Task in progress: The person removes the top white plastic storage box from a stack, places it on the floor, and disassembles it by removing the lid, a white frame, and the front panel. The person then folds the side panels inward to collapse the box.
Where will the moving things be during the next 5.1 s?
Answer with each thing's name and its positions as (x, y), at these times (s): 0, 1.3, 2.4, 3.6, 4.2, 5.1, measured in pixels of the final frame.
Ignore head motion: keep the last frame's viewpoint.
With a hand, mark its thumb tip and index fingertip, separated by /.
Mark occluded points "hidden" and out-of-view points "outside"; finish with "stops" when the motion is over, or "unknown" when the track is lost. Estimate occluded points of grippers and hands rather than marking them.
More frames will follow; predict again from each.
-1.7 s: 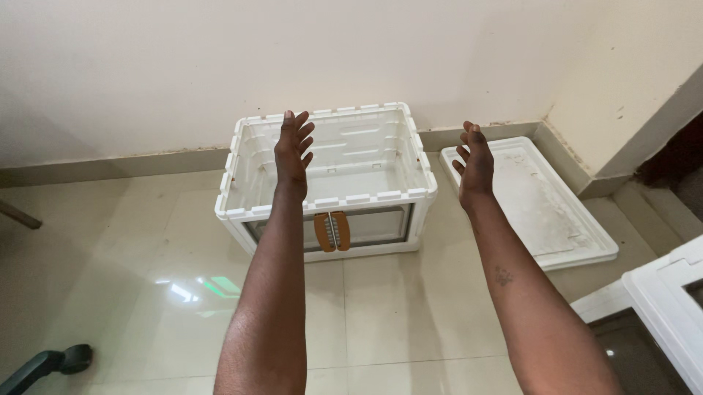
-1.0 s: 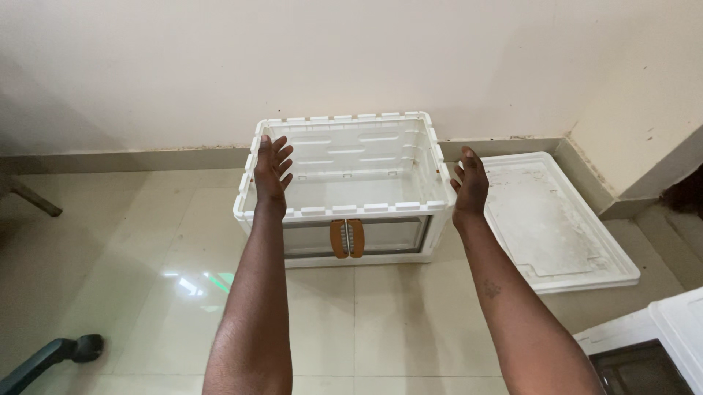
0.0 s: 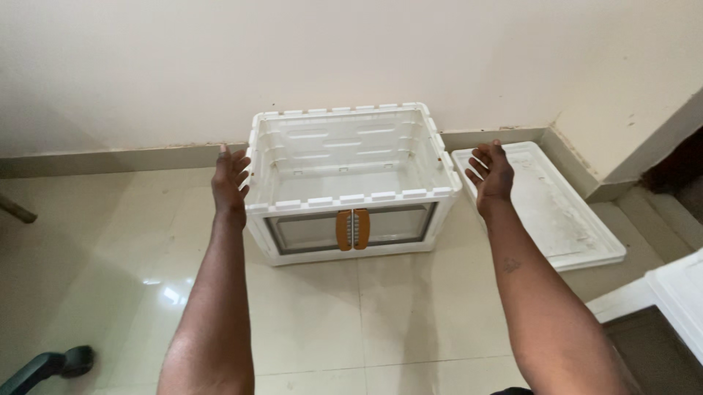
left hand: (222, 150)/(240, 152) (230, 159)/(251, 172) (219, 162)/(242, 176) (322, 210)/(316, 188) (330, 209)/(320, 180) (329, 196)/(314, 169)
right hand: (497, 144)/(481, 149) (424, 198)/(425, 184) (417, 191)/(416, 182) (385, 187)/(388, 183) (363, 214)/(369, 207) (368, 216)/(364, 212)

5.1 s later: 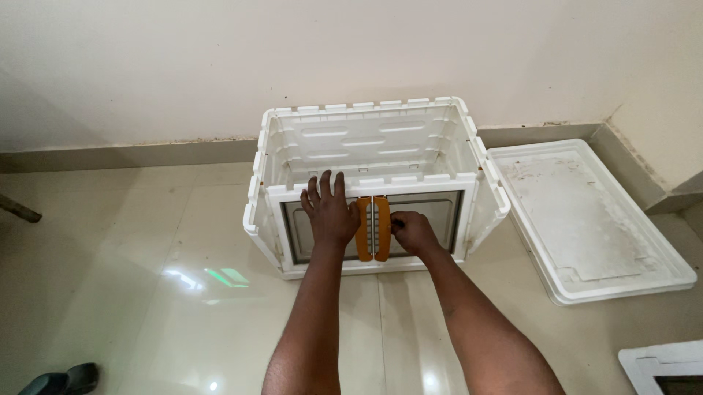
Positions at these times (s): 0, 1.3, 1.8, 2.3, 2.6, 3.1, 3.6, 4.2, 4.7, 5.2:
white collapsible plastic storage box: (371, 189) (375, 189) (375, 189) (376, 190) (377, 190) (377, 195) (375, 202) (377, 209) (368, 217) (368, 217)
left hand: (353, 206)/(338, 176) (362, 231)/(360, 223) (364, 233)/(361, 226) (365, 237)/(361, 230) (366, 238)/(362, 233) (362, 241)/(361, 236) (362, 246)/(363, 249) (365, 254)/(360, 256) (376, 208)/(361, 210) (338, 161)/(340, 161)
right hand: (393, 228)/(388, 224) (389, 232)/(387, 221) (386, 232)/(385, 225) (388, 235)/(386, 232) (388, 235)/(387, 233) (388, 241)/(389, 238) (387, 249)/(389, 247) (390, 254)/(392, 252) (395, 233)/(398, 232) (432, 178)/(439, 168)

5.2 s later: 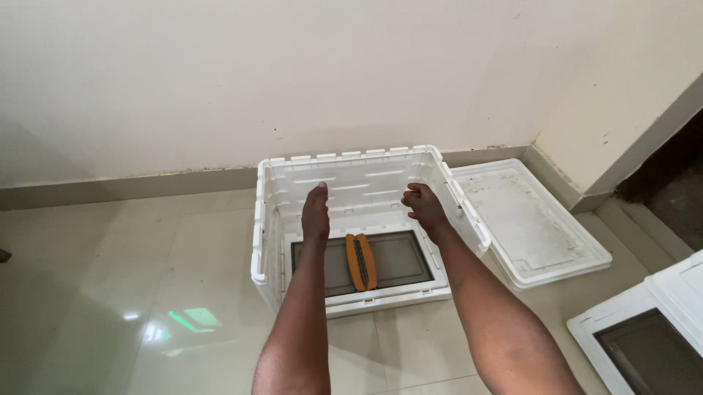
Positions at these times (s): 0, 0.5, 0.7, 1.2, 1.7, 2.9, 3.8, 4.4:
left hand: (324, 185)/(323, 185) (286, 165)/(287, 161) (284, 157)/(286, 150) (262, 148)/(270, 141) (258, 155)/(260, 148) (256, 172)/(265, 184) (254, 180)/(253, 187) (274, 180)/(276, 183)
right hand: (405, 197)/(408, 187) (409, 163)/(409, 157) (412, 143)/(412, 136) (396, 148)/(400, 142) (380, 157)/(387, 149) (366, 171)/(381, 154) (352, 180)/(371, 150) (357, 188)/(372, 157)

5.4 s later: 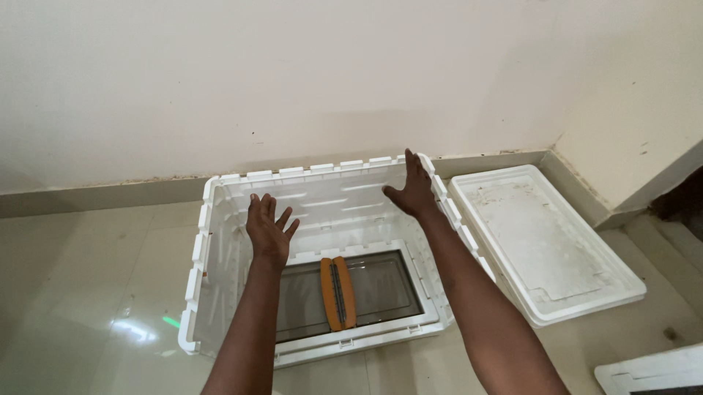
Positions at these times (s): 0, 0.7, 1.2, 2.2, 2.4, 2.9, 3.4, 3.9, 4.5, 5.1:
white collapsible plastic storage box: (333, 263) (340, 257) (340, 257) (337, 271) (337, 269) (339, 252) (336, 243) stops
left hand: (254, 197)/(267, 197) (243, 217)/(255, 220) (220, 222)/(222, 225) (247, 240)/(253, 246) (258, 248)/(262, 253) (266, 251)/(264, 253) (272, 253)/(270, 255) (274, 261)/(271, 259) (273, 276)/(277, 273) (275, 273)/(279, 273)
right hand: (384, 191)/(409, 150) (390, 204)/(404, 168) (392, 212)/(402, 170) (401, 220)/(413, 212) (402, 226)/(415, 223) (404, 227)/(426, 217) (402, 229)/(426, 226) (397, 237)/(415, 230) (411, 246)/(411, 246) (406, 250)/(403, 254)

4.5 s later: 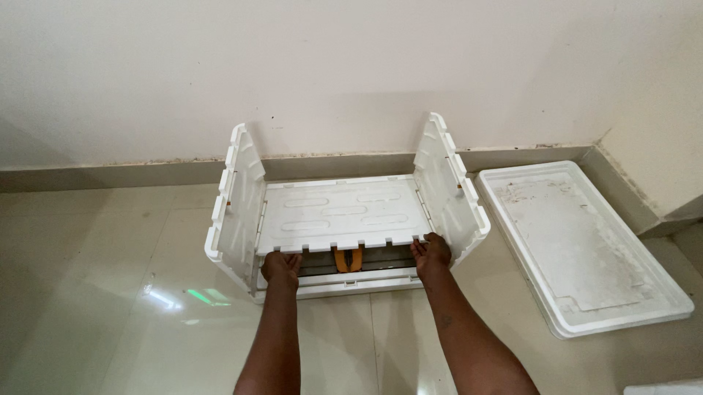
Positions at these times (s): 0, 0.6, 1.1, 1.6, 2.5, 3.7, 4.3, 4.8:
white collapsible plastic storage box: (345, 224) (346, 226) (344, 228) (345, 237) (348, 235) (338, 237) (330, 241) (329, 243)
left hand: (283, 258)/(287, 255) (286, 255)/(290, 256) (283, 246)/(284, 252) (252, 197)/(258, 186) (269, 188)/(276, 182) (227, 201)/(239, 194) (240, 206)/(254, 202) (254, 207)/(269, 205)
right hand: (427, 236)/(428, 237) (421, 239)/(419, 244) (413, 233)/(412, 239) (457, 180)/(448, 177) (481, 204)/(490, 206) (414, 224)/(427, 210) (392, 237)/(406, 217) (376, 253)/(384, 217)

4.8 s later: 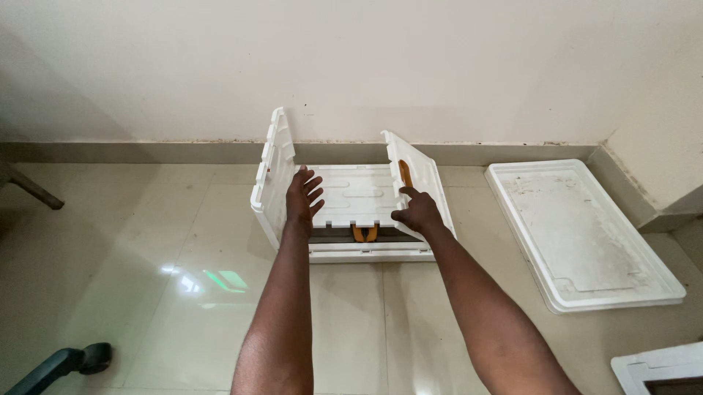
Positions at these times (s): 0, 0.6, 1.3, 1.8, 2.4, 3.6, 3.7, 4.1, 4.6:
left hand: (304, 169)/(312, 172) (307, 181)/(316, 185) (312, 191)/(319, 195) (303, 179)/(311, 185) (243, 167)/(242, 167) (228, 177)/(239, 181) (232, 177)/(240, 181) (253, 180)/(260, 185) (267, 186)/(273, 193)
right hand: (394, 217)/(403, 190) (368, 236)/(380, 205) (370, 246)/(378, 217) (372, 230)/(388, 204) (314, 196)/(321, 178) (271, 209)/(278, 200) (276, 209)/(283, 201) (304, 219)/(310, 213) (338, 236)/(346, 236)

